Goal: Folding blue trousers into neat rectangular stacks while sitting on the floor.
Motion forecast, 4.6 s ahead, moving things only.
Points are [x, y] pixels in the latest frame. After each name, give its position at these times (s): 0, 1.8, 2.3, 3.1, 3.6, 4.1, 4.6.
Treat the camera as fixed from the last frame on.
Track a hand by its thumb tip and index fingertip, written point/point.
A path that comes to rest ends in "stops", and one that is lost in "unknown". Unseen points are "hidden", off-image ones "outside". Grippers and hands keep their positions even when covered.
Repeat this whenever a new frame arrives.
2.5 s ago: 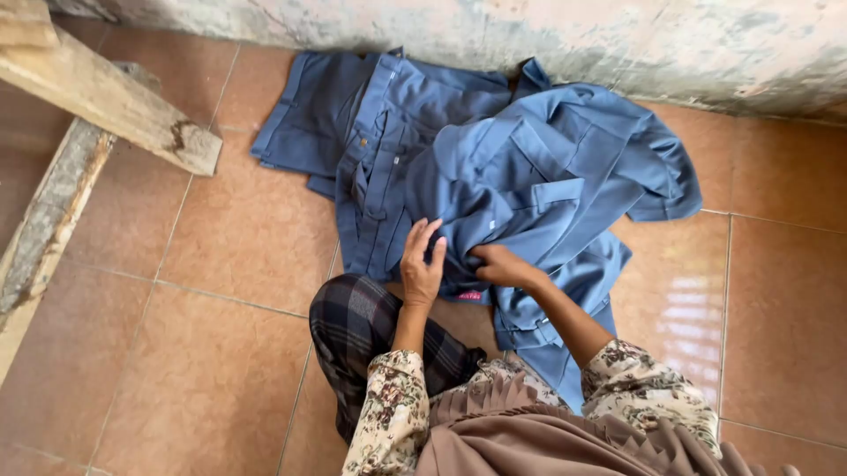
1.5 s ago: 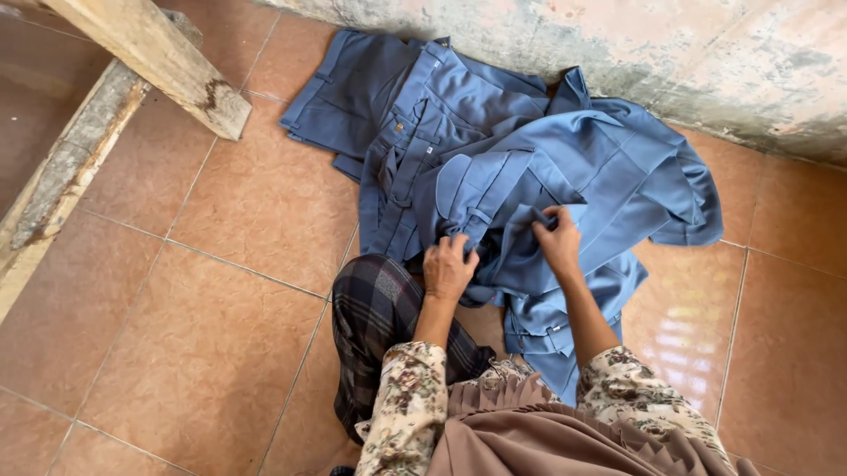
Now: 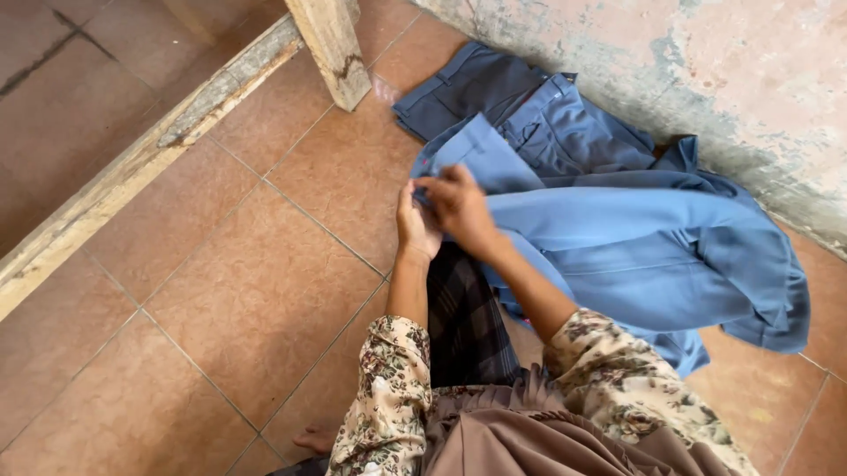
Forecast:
blue trousers: [609, 245] [285, 305] [287, 310] [246, 364] [254, 351] [251, 355] [264, 368]
left hand: [406, 184]/[428, 179] [229, 412]/[243, 406] [211, 387]/[238, 393] [194, 466]/outside [269, 402]/[249, 416] [268, 402]/[260, 404] [295, 412]/[287, 410]
right hand: [429, 194]/[418, 186] [300, 353]/[305, 353] [317, 351]/[305, 352] [366, 267]/[358, 262] [385, 267]/[391, 249] [372, 268]/[376, 260] [402, 282]/[409, 260]

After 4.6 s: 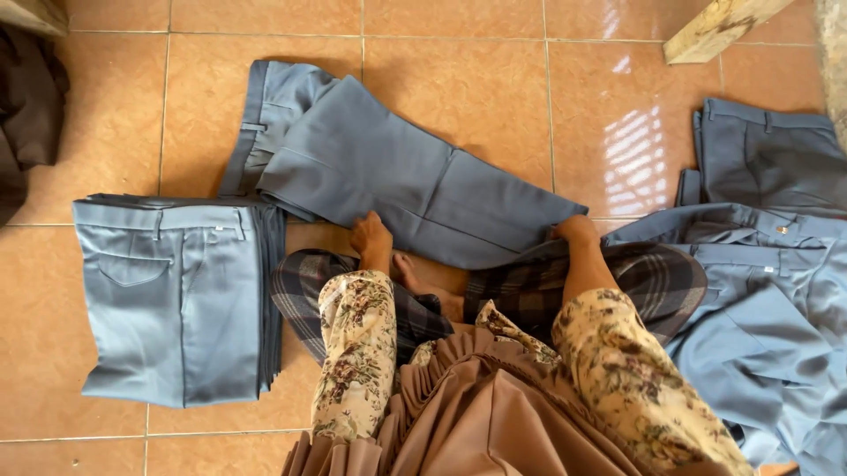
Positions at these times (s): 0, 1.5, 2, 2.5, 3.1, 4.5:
blue trousers: [397, 178] [408, 186] [438, 184] [415, 187] [410, 186] [456, 182]
left hand: [381, 230]/[377, 222] [391, 224]/[376, 203] [455, 226]/[450, 205] [516, 243]/[517, 241] [405, 225]/[397, 218] [400, 211]/[387, 207]
right hand: [552, 239]/[573, 230] [575, 210]/[580, 226] [651, 193]/[663, 190] [583, 170]/[600, 161] [550, 234]/[559, 227] [444, 223]/[451, 195]

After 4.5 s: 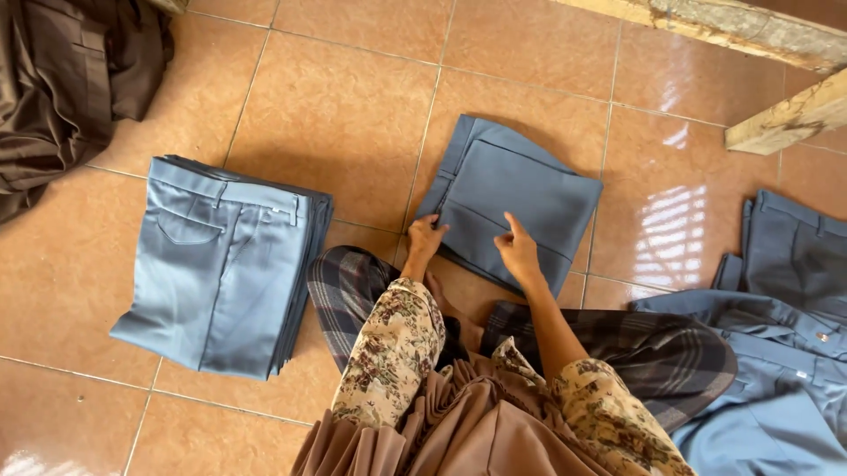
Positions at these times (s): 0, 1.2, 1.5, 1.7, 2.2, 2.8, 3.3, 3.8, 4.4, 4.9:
blue trousers: [512, 202] [459, 210] [519, 187] [513, 215] [510, 226] [479, 289] [179, 294] [189, 330] [176, 348] [152, 365]
left hand: [449, 222]/[437, 215] [457, 207]/[444, 185] [552, 192]/[537, 182] [482, 238]/[458, 234] [489, 268]/[455, 263] [445, 327]/[434, 292] [98, 448]/[68, 370] [190, 417]/[162, 414] [166, 435]/[123, 440] [212, 345]/[182, 333]
right hand: [495, 240]/[506, 214] [489, 283]/[492, 269] [498, 284]/[498, 263] [505, 272]/[508, 275] [533, 266]/[528, 272] [559, 256]/[553, 245] [275, 221]/[274, 192] [270, 280]/[281, 247] [285, 281]/[276, 243] [231, 329]/[211, 300]

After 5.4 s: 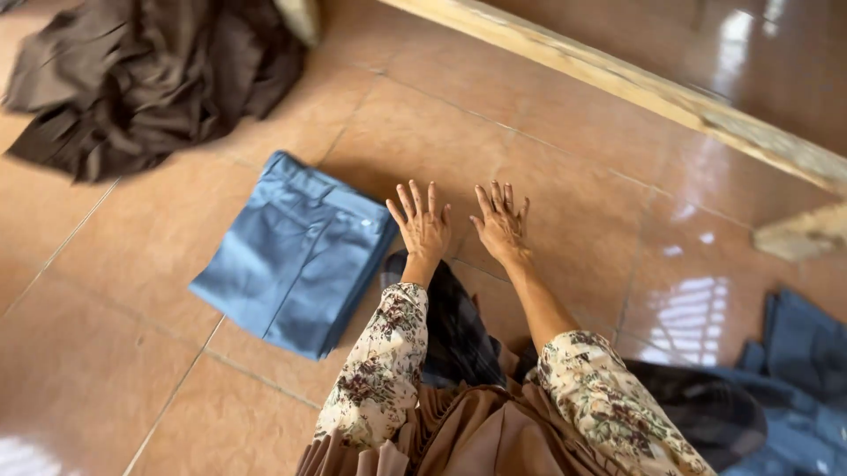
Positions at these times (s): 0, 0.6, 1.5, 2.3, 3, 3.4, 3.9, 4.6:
blue trousers: [801, 416] [801, 416] [801, 416] outside outside outside outside outside
left hand: [448, 208]/[431, 184] [635, 266]/[635, 236] outside outside outside outside outside outside
right hand: [472, 220]/[478, 188] [668, 296]/[705, 281] outside outside outside outside outside outside

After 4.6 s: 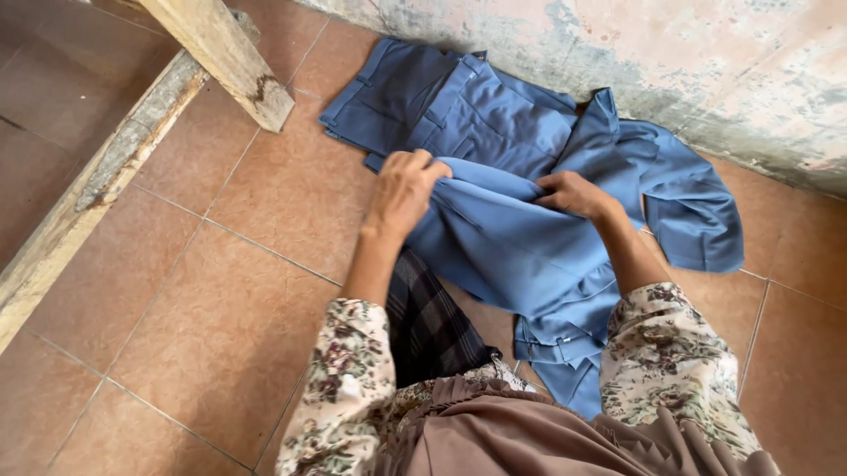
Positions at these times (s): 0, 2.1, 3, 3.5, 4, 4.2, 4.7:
blue trousers: [523, 238] [279, 356] [260, 406] [129, 472] [223, 472] [239, 457] [244, 448]
left hand: [427, 178]/[444, 175] outside outside outside outside outside [308, 464]/[279, 454]
right hand: [534, 206]/[525, 191] [273, 370]/[278, 368] [340, 330]/[339, 331] [263, 315]/[242, 338] [332, 349]/[327, 329] [350, 339]/[356, 310] [330, 340]/[322, 318]

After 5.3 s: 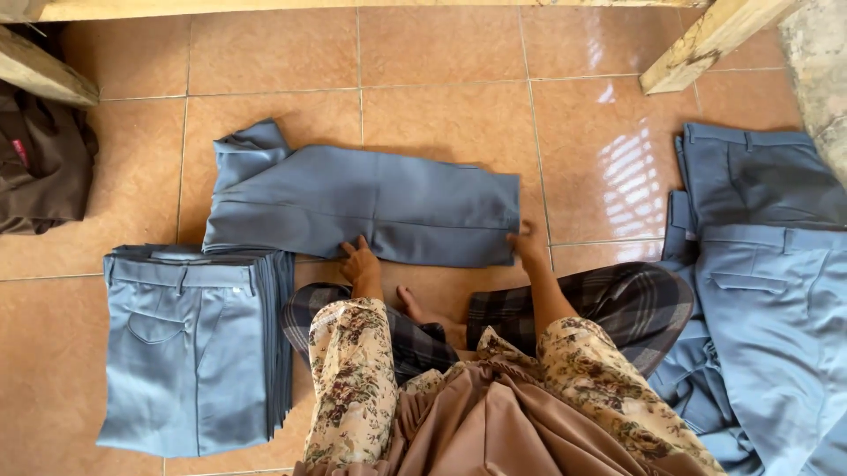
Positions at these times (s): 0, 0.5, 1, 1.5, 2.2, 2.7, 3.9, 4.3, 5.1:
blue trousers: [368, 205] [368, 204] [401, 203] [408, 198] [397, 201] [399, 197] [446, 209] [448, 216] [379, 202]
left hand: [363, 255]/[360, 235] [367, 258]/[364, 237] [412, 253]/[419, 243] [505, 267]/[511, 258] [392, 246]/[382, 236] [416, 266]/[399, 232] [383, 232]/[360, 222] [397, 259]/[373, 247] [412, 196]/[397, 181]
right hand: [509, 228]/[527, 214] [497, 225]/[511, 214] [568, 198]/[611, 176] [542, 179]/[581, 139] [525, 243]/[542, 235] [540, 213]/[550, 191] [448, 287]/[454, 252] [456, 294]/[472, 252] [433, 286]/[438, 271]

